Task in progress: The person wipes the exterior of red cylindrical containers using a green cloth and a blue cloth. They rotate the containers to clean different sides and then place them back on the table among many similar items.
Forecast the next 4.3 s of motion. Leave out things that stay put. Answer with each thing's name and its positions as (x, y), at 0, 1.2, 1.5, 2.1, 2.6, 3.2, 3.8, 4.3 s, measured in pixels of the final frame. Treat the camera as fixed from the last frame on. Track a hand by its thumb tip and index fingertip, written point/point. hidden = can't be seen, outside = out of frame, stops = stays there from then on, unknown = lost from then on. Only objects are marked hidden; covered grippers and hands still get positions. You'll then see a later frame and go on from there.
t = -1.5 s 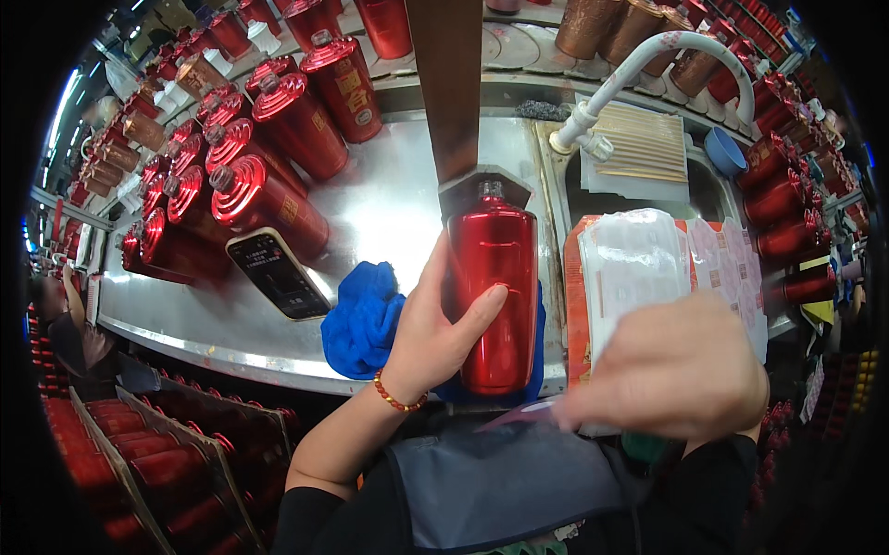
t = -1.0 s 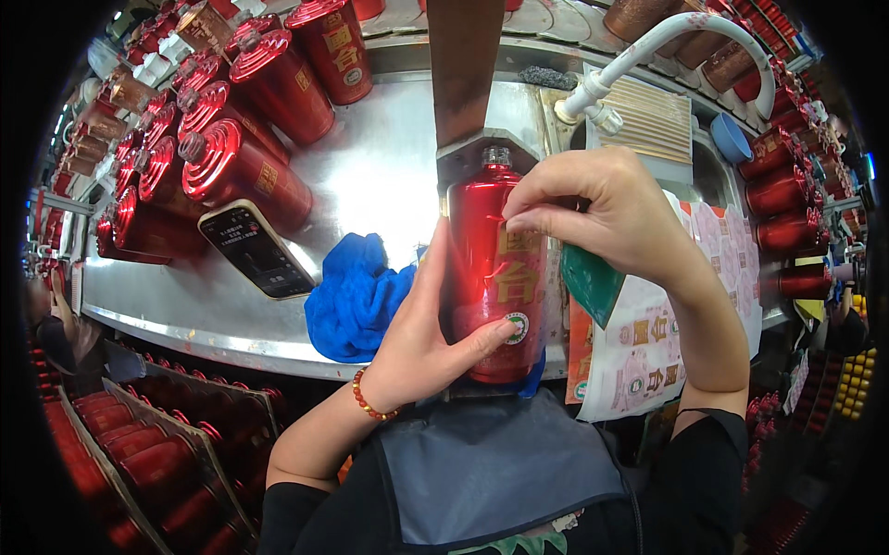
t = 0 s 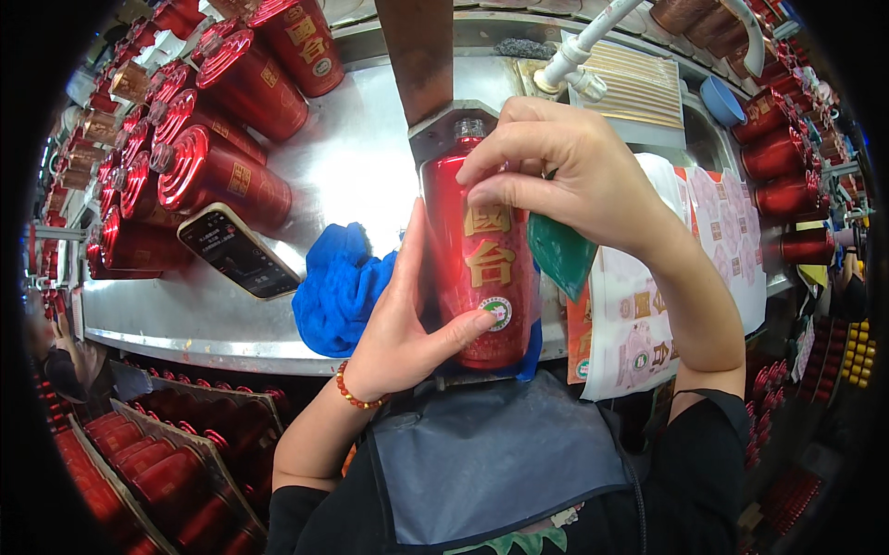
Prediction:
gold-lettered decal: (489, 253) (487, 233) (478, 230) (480, 233) (471, 229) (488, 238) (502, 247) (496, 251)
green scraper: (561, 254) (582, 354) (578, 353) (572, 343) (539, 305) (607, 253) (590, 200) (575, 296)
right hand: (484, 189)/(475, 174) (521, 300)/(517, 235) (519, 294)/(511, 238) (524, 271)/(508, 239) (548, 299)/(544, 251) (578, 277)/(576, 247) (594, 193)/(589, 153) (529, 218)/(538, 168)

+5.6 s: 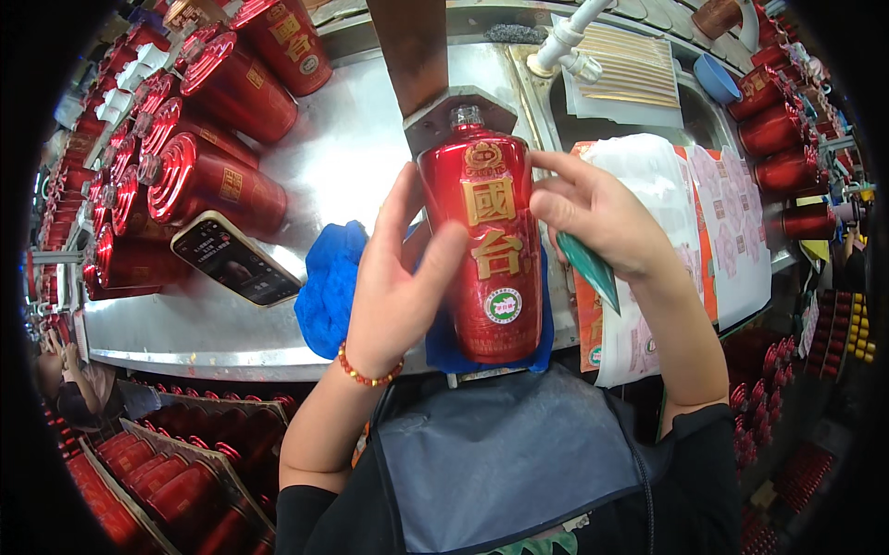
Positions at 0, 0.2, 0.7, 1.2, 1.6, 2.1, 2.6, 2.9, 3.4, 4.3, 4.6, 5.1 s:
red metallic bottle: (482, 240) (485, 240) (483, 240) (480, 238) (480, 238) (483, 237) (463, 227) (452, 216) (446, 212) (422, 201) stops
gold-lettered decal: (496, 241) (497, 240) (496, 237) (490, 236) (489, 236) (493, 232) (445, 221) (432, 211) (447, 202) (425, 199) (432, 197) (429, 191)
green scraper: (588, 268) (576, 317) (573, 319) (571, 306) (572, 298) (591, 268) (574, 257) (493, 286) (454, 327) hidden hidden hidden
left hand: (461, 221)/(425, 164) (481, 272)/(436, 197) (484, 272)/(446, 198) (501, 246)/(451, 168) (479, 242)/(444, 168) (458, 268)/(427, 199) (425, 276)/(412, 213) (450, 318)/(400, 205) (437, 297)/(383, 210) (423, 295)/(369, 211) (425, 302)/(371, 218) (423, 313)/(369, 227)
right hand: (518, 200)/(509, 163) (513, 251)/(512, 175) (506, 262)/(508, 177) (507, 245)/(506, 171) (513, 232)/(503, 173) (566, 200)/(529, 200) (555, 286)/(555, 258) (510, 300)/(517, 294) (462, 346)/(479, 339) (382, 373)/(401, 321) (382, 377)/(402, 326) (422, 340)/(428, 320)

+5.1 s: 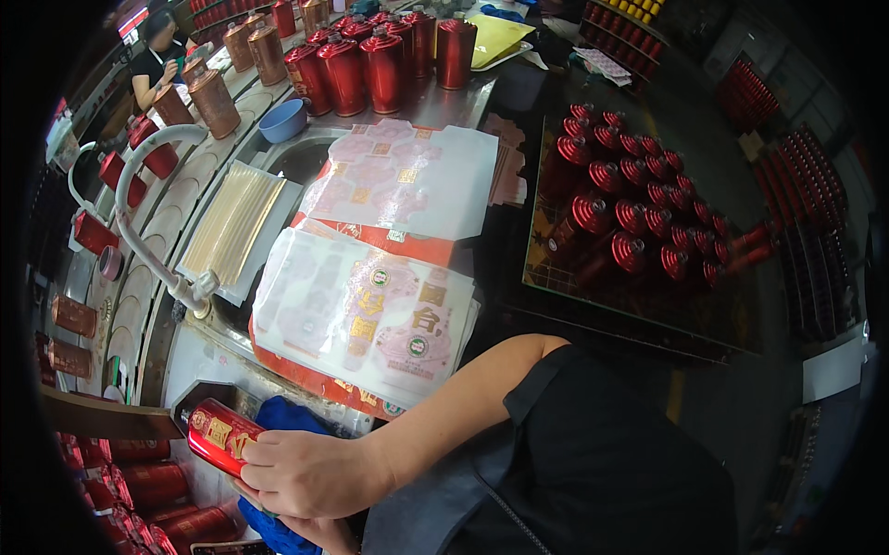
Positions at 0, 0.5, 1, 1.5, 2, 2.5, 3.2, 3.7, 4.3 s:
gold-lettered decal: (240, 444) (241, 446) (237, 457) (237, 459) (231, 464) (227, 456) stops
green scraper: hidden (307, 518) (326, 527) (325, 525) (314, 519) (293, 503) (301, 512) stops
right hand: (291, 518)/(285, 507) (314, 515)/(311, 505) (327, 517)/(324, 511) (328, 519)/(322, 512) (324, 514)/(326, 509) (308, 511)/(309, 507) (305, 506)/(306, 508) stops

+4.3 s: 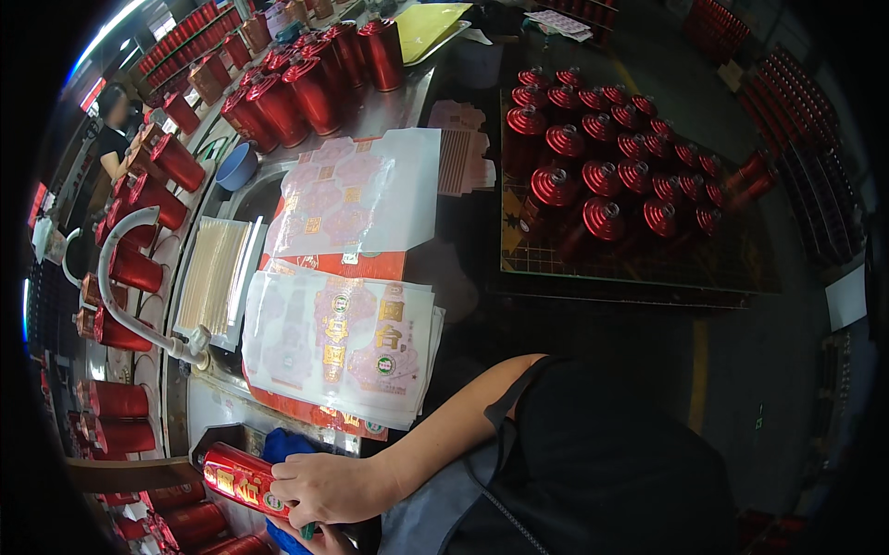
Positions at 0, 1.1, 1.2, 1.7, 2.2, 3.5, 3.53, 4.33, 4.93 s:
red metallic bottle: (253, 486) (253, 482) (253, 482) (253, 481) (268, 467) (269, 469) (269, 469) (267, 476) (271, 480)
gold-lettered decal: (243, 490) (243, 488) (244, 488) (243, 488) (261, 461) (261, 451) (261, 451) hidden hidden
green scraper: (308, 529) (310, 530) (311, 530) (310, 530) (311, 498) (289, 454) (290, 453) (227, 475) (241, 492)
left hand: (321, 511)/(268, 511) (316, 512)/(265, 510) (315, 512)/(264, 509) (318, 513)/(263, 507) (337, 486)/(265, 492) (283, 480)/(255, 479) (283, 481)/(255, 479) (303, 487)/(259, 487) (300, 478)/(253, 489)
right hand: (310, 523)/(309, 523) (306, 524)/(310, 524) (306, 524)/(310, 524) (310, 529)/(309, 526) (330, 495)/(306, 492) (308, 458)/(272, 456) (309, 457)/(273, 456) (226, 474)/(217, 478) (246, 496)/(240, 500)

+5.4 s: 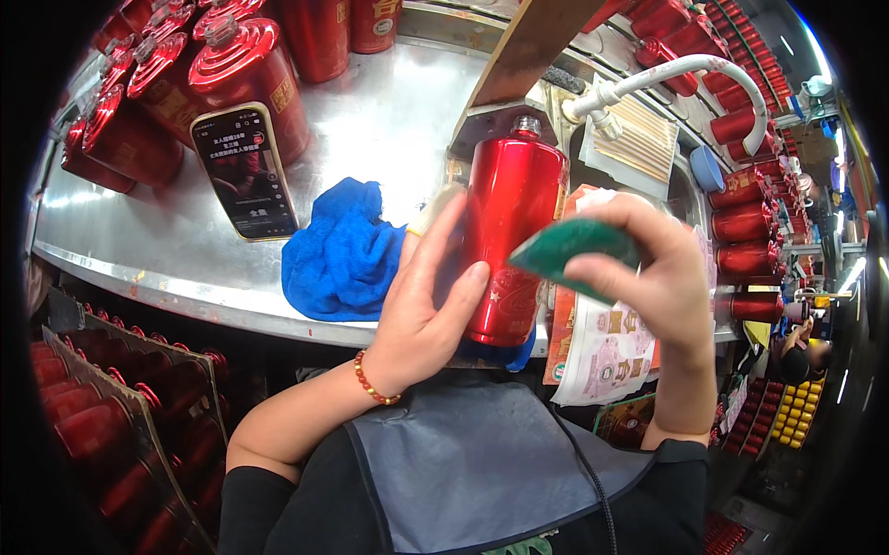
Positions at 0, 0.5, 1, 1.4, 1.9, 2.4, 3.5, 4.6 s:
gold-lettered decal: (557, 215) (555, 238) (554, 239) (556, 238) (555, 234) (556, 227) (500, 233) (514, 231)
green scraper: (572, 253) (605, 280) (584, 285) (497, 364) (509, 335) (538, 273) (572, 270) (595, 271)
left hand: (484, 275)/(455, 198) (500, 275)/(459, 190) (502, 272)/(459, 190) (494, 342)/(471, 214) (493, 334)/(466, 215) (504, 323)/(482, 211) (475, 333)/(450, 209) (517, 264)/(457, 164)
right hand: (569, 273)/(568, 224) (589, 291)/(601, 260) (573, 300)/(580, 265) (529, 379)/(497, 361) (534, 368)/(507, 336) (545, 294)/(549, 264) (562, 282)/(571, 264) (595, 272)/(610, 230)

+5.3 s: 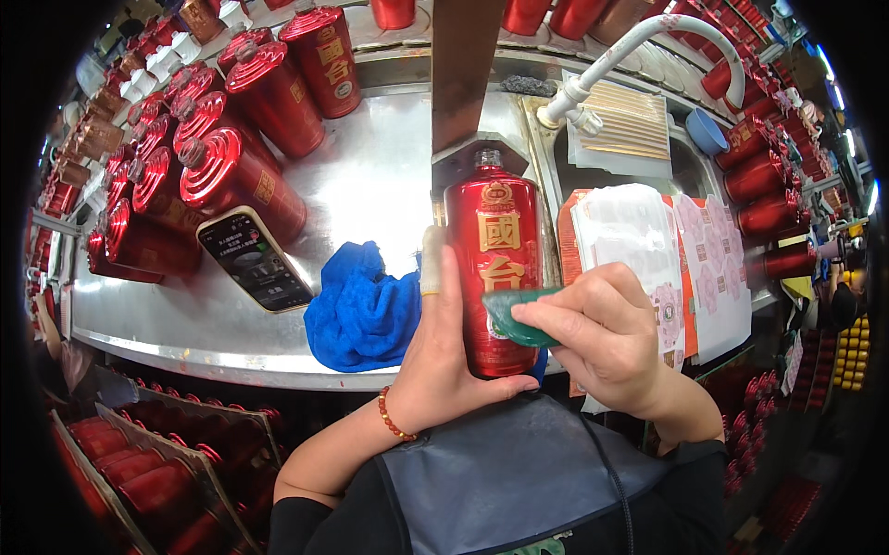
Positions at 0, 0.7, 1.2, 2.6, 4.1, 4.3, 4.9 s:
gold-lettered decal: (501, 266) (511, 267) (511, 261) (511, 261) (504, 269) (488, 270) (469, 265)
green scraper: (520, 314) (546, 245) (520, 275) (653, 245) (567, 227) (570, 243) (533, 337)
crumpled blue cloth: (358, 309) (358, 309) (368, 300) (497, 296) (358, 294) stops
left hand: (524, 380)/(442, 241) (523, 374)/(454, 250) (428, 364)/(398, 283) (534, 380)/(549, 358) (515, 368)/(441, 245) (511, 383)/(433, 250) (494, 369)/(423, 243)
right hand: (551, 330)/(530, 306) (551, 261)/(543, 228) (543, 297)/(528, 279) (644, 253)/(657, 229) (571, 240)/(571, 211) (564, 246)/(566, 229) (537, 357)/(538, 337)

